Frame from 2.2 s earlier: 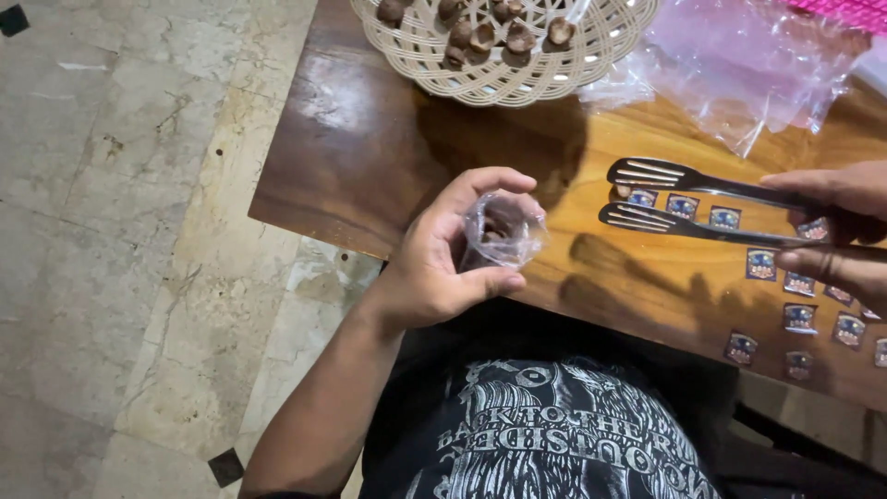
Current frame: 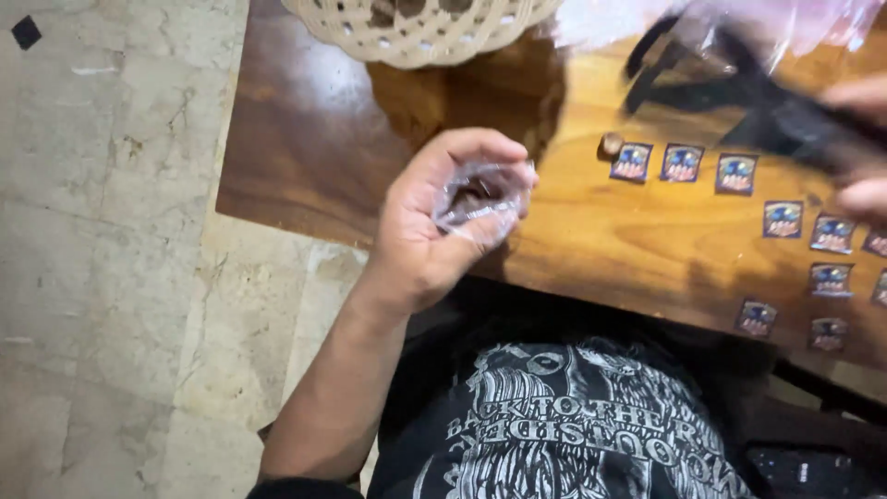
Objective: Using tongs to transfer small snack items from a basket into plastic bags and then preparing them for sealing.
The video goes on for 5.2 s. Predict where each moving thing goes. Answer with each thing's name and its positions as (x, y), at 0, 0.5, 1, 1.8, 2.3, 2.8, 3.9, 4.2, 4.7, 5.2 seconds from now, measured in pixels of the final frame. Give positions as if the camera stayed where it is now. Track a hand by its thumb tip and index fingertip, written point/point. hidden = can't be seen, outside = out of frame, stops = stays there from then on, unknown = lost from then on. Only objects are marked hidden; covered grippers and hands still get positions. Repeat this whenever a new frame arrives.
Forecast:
black slotted tongs: hidden (747, 161) (694, 145) (781, 139) (666, 151) outside (647, 39) (681, 76) (696, 82) (692, 106)
small clear plastic bag: (481, 202) (491, 202) (495, 205) (605, 263) (537, 260) (482, 184) (451, 158) (463, 160) (435, 156) (461, 150)
round brown snack piece: (610, 144) (557, 172) (514, 195) hidden hidden hidden hidden hidden hidden hidden
round brown snack piece: outside outside outside outside outside outside (416, 78) (449, 127) hidden hidden
left hand: (515, 209)/(517, 158) (516, 224)/(521, 157) (532, 229)/(526, 155) (639, 303)/(586, 278) (570, 310)/(552, 235) (462, 217)/(485, 172) (458, 201)/(467, 144) (480, 203)/(476, 133) (455, 190)/(465, 138) (478, 189)/(477, 143)

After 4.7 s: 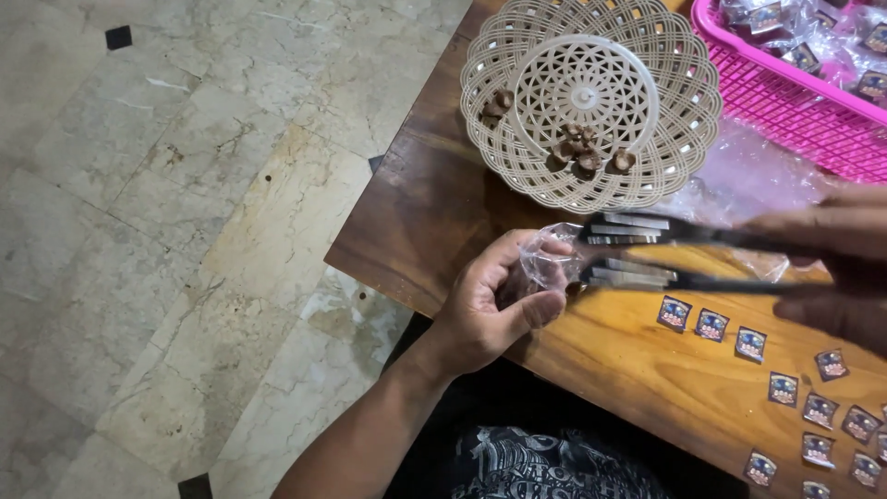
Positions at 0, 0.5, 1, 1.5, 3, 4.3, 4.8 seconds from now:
black slotted tongs: (728, 261) (721, 276) (731, 265) (672, 107) (723, 236) (707, 221) (796, 170)
small clear plastic bag: (545, 266) (560, 266) (569, 287) (564, 281) (559, 281) (598, 346) (587, 315)
left hand: (560, 298)/(568, 259) (569, 299)/(574, 264) (578, 321)/(584, 269) (564, 311)/(570, 267) (558, 313)/(562, 266) (571, 350)/(592, 329) (583, 328)/(584, 296)
right hand: (774, 310)/(749, 218) (773, 314)/(755, 251) (780, 313)/(761, 225) (687, 159)/(698, 64) (778, 300)/(764, 213) (721, 269)/(725, 213) (794, 240)/(786, 179)

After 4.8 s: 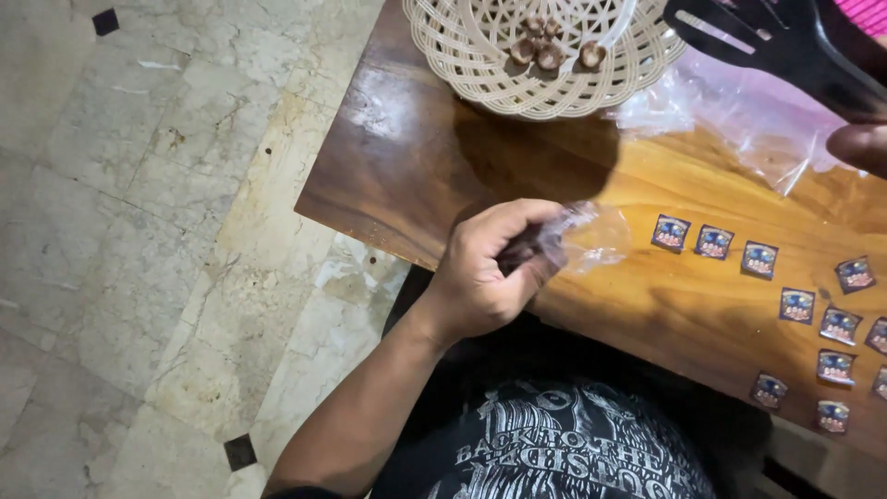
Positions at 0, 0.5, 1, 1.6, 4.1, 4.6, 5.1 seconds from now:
black slotted tongs: (818, 58) (733, 50) (694, 44) (712, 173) hidden hidden (760, 81)
small clear plastic bag: (568, 240) (532, 202) (533, 204) (525, 209) (595, 242) (590, 240) (549, 223)
left hand: (563, 254)/(565, 220) (535, 227)/(540, 194) (531, 228)/(536, 197) (534, 229)/(539, 197) (579, 252)/(587, 219) (583, 245)/(585, 215) (547, 239)/(548, 206)
right hand: (815, 142)/(807, 72) (756, 120)/(772, 8) (721, 89)/(727, 5) (762, 217)/(745, 138) unknown

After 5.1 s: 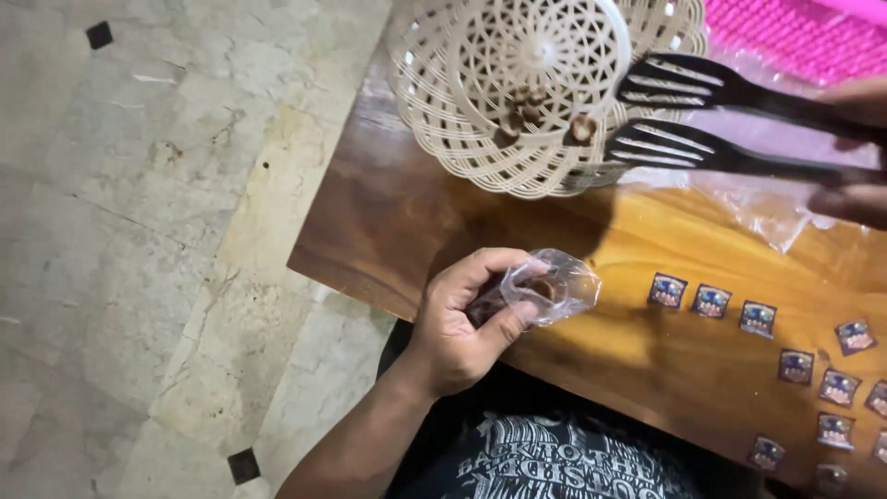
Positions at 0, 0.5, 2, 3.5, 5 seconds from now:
black slotted tongs: (755, 130) (639, 114) (678, 206) (705, 95) (669, 122)
small clear plastic bag: (538, 290) (509, 260) (500, 252) (507, 250) (566, 293)
beige woven basket: (546, 58) (546, 58) (546, 58) (546, 58) (540, 90)
left hand: (535, 306)/(536, 272) (507, 282)/(511, 240) (506, 279)/(513, 228) (511, 279)/(512, 226) (547, 312)/(565, 269)
right hand: (805, 195)/(797, 99) (681, 143)/(689, 93) (750, 258)/(739, 166) (756, 159)/(754, 73) (699, 183)/(703, 99)

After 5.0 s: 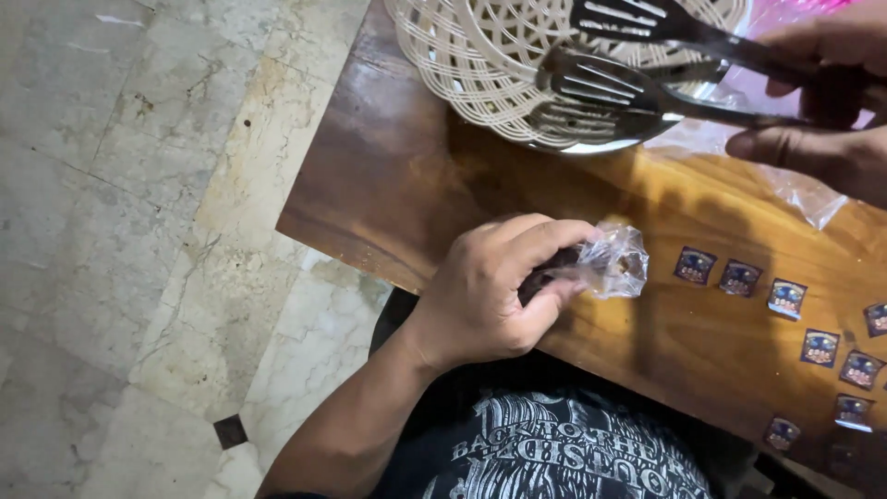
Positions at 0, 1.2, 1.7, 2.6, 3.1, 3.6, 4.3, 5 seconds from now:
black slotted tongs: (714, 76) outside (645, 7) stops
small clear plastic bag: (589, 265) (548, 228) (635, 329) (672, 453) (675, 460) (682, 456) (724, 469) outside
beige woven basket: (568, 35) outside (545, 39) stops
left hand: (565, 286)/(590, 238) (550, 258)/(561, 206) (625, 353)/(658, 305) (691, 473)/(707, 454) (700, 486)/(677, 487) outside/(692, 471) outside/(706, 495) outside
right hand: (731, 150)/(745, 54) (671, 190)/(722, 23) (686, 353)/(645, 326) (707, 479)/(691, 471) outside outside/(705, 486) outside/(758, 496) outside/(716, 483)

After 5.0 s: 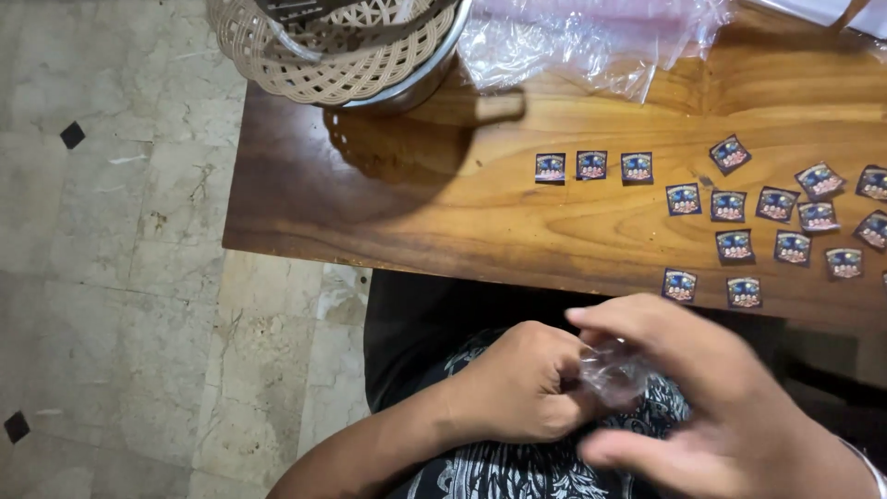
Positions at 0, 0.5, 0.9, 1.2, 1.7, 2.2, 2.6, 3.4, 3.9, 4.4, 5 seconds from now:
small clear plastic bag: (610, 371) (605, 373) (648, 369) (649, 377) (641, 344) (659, 363) (670, 348) (635, 340) (645, 336) (644, 329) (634, 345)
left hand: (607, 407)/(591, 406) (634, 409)/(631, 405) (631, 408)/(644, 404) (640, 413)/(648, 406) (637, 406)/(641, 406) (655, 402)/(663, 396) (657, 396)/(660, 390) (631, 396)/(643, 368) (624, 393)/(644, 348) (615, 378)/(634, 336) (610, 372)/(633, 344)
right hand: (603, 427)/(581, 328) (619, 380)/(586, 320) (664, 387)/(629, 295) (649, 342)/(628, 318) (614, 348)/(616, 255) (663, 330)/(675, 285) (672, 319)/(691, 278) (639, 323)/(644, 272) (686, 279)/(699, 239) (712, 295)/(723, 261) (678, 341)/(674, 302)

